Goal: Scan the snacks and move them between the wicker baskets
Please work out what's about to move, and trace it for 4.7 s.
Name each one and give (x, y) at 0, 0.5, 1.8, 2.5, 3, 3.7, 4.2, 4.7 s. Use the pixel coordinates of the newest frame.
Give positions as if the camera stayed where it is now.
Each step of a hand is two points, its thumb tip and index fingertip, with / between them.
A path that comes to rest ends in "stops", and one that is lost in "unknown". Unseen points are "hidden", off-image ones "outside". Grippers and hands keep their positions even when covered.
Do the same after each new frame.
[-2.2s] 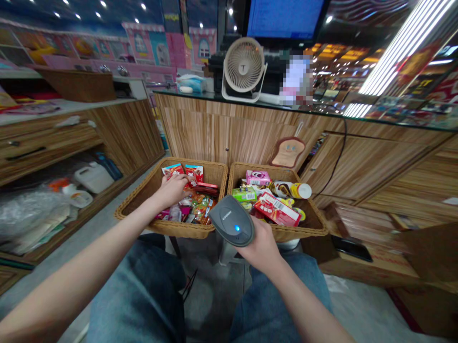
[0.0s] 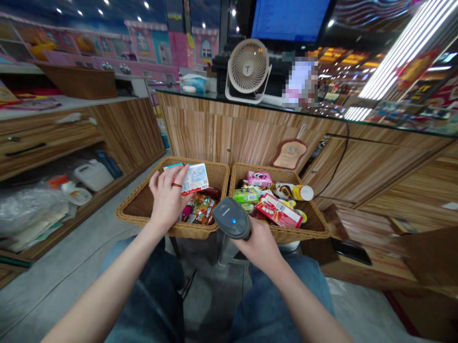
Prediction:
white and red snack sachet: (195, 178) (196, 179) (261, 210) stops
red snack box with blue end: hidden hidden (199, 174) (196, 178) (205, 173) (205, 188) (201, 174) (201, 175)
left hand: (188, 190)/(188, 165) (190, 191)/(188, 165) (199, 181)/(198, 167) (202, 177)/(195, 174) (207, 167)/(200, 164) (200, 204)/(190, 195) (183, 193)/(184, 179) (186, 193)/(184, 181)

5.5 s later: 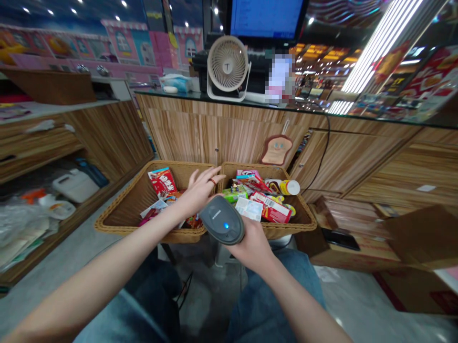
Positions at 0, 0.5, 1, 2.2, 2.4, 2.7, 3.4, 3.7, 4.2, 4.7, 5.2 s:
gray handheld barcode scanner: (222, 220) (218, 223) (219, 222) (218, 221) (219, 222) (221, 222) (220, 222) (219, 221) (217, 231) (229, 218) (230, 214)
red snack box with blue end: (163, 183) (166, 184) (166, 183) (171, 184) (175, 182) (183, 178) (171, 188) (170, 188) (204, 166) (253, 187) (253, 187)
left hand: (220, 193)/(223, 177) (161, 180)/(174, 182) (163, 181)/(173, 185) (169, 179)/(176, 185) unknown
right hand: (223, 233)/(225, 231) (220, 235)/(221, 233) (220, 235)/(221, 233) (220, 234)/(222, 231) (220, 234)/(221, 232) (220, 234)/(223, 233) (218, 239)/(214, 232) (218, 238)/(214, 233) (217, 244)/(217, 241) (223, 231)/(224, 228) (224, 228)/(224, 224)

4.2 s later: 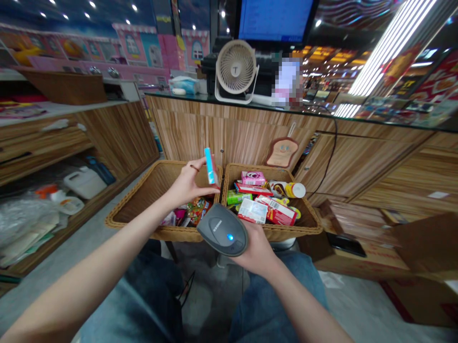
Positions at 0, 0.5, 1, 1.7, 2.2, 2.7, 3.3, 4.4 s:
gray handheld barcode scanner: (223, 231) (235, 218) (236, 214) (238, 214) (233, 215) (219, 227) (221, 228) (223, 227)
red snack box with blue end: (212, 167) (248, 184) stops
dark red snack packet: (202, 192) (202, 192) (202, 193) (199, 190) (193, 180) (190, 186) (193, 185) (264, 202)
left hand: (219, 191)/(213, 161) (209, 178)/(207, 160) (208, 192)/(208, 189) (201, 196)/(191, 188) (188, 196)/(188, 170) (188, 200)/(183, 173) (191, 200)/(187, 173) (159, 212)/(176, 208)
right hand: (223, 243)/(224, 240) (229, 231)/(230, 227) (230, 228)/(230, 223) (232, 227)/(233, 225) (227, 229)/(228, 226) (220, 241)/(221, 238) (222, 241)/(223, 238) (226, 237)/(227, 237)

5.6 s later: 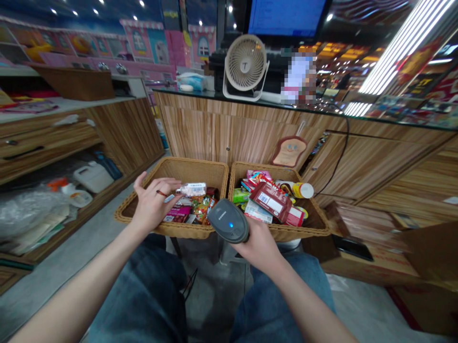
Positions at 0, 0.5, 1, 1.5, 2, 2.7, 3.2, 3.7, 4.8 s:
small white wrapped snack: (193, 190) (193, 189) (231, 175) (238, 185) stops
dark red snack packet: hidden hidden hidden hidden hidden hidden (199, 208) hidden (199, 181)
left hand: (180, 193)/(179, 189) (179, 194)/(178, 191) (223, 181)/(218, 177) (217, 183)/(216, 180) (180, 211)/(182, 204) (179, 208)/(181, 202) (198, 205)/(199, 192) unknown

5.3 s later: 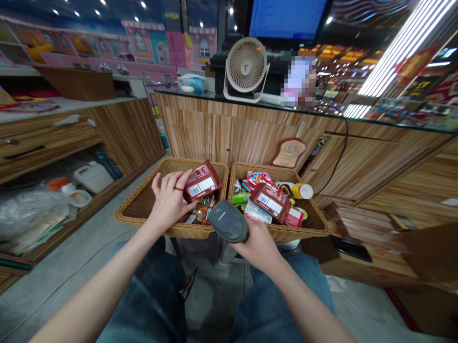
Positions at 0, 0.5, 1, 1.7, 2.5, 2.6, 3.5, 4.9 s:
gray handheld barcode scanner: (228, 222) (234, 221) (241, 214) (238, 213) (239, 214) (239, 214) (238, 214) (230, 219)
dark red snack packet: (200, 182) (230, 173) (272, 189) stops
dark red snack packet: hidden hidden hidden (205, 193) (204, 192) (204, 193) (200, 204) (203, 175)
left hand: (196, 198)/(192, 170) (231, 190)/(221, 163) (223, 179)/(219, 168) (198, 198)/(204, 185) (201, 195)/(203, 193) (201, 192)/(203, 192) (188, 218)/(203, 193) (195, 187)/(195, 161)
right hand: (229, 234)/(229, 231) (234, 232)/(236, 230) (239, 226)/(239, 221) (236, 225)/(236, 223) (237, 225)/(237, 223) (237, 225)/(237, 222) (236, 226)/(236, 225) (230, 231)/(230, 227)

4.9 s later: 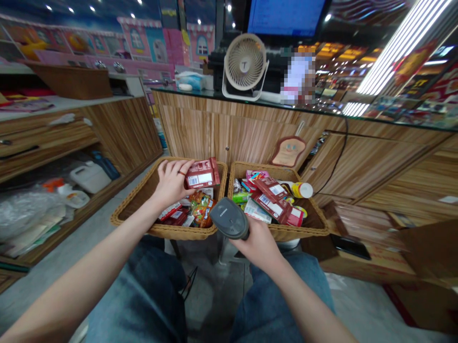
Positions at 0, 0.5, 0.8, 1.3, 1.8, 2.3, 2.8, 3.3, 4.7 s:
gray handheld barcode scanner: (230, 219) (232, 220) (233, 219) (227, 202) (215, 205) (214, 201) (205, 205) (208, 207) (226, 195)
dark red snack packet: (202, 174) (236, 165) (249, 175) stops
white and red snack sachet: (169, 212) (169, 212) (169, 212) (169, 212) (177, 205) (171, 177) (170, 173) (173, 173) (246, 195)
left hand: (194, 187)/(194, 161) (236, 178)/(229, 151) (238, 171)/(233, 152) (170, 201)/(172, 186) (171, 223)/(169, 209) (166, 191)/(167, 165) (166, 187)/(165, 156) (169, 186)/(170, 156) (179, 196)/(187, 182)
right hand: (229, 232)/(229, 227) (233, 233)/(233, 230) (235, 232)/(235, 228) (223, 217)/(223, 216) (213, 220)/(215, 225) (207, 216)/(211, 219) (198, 224)/(203, 229) (205, 224)/(209, 229) (214, 213)/(219, 221)

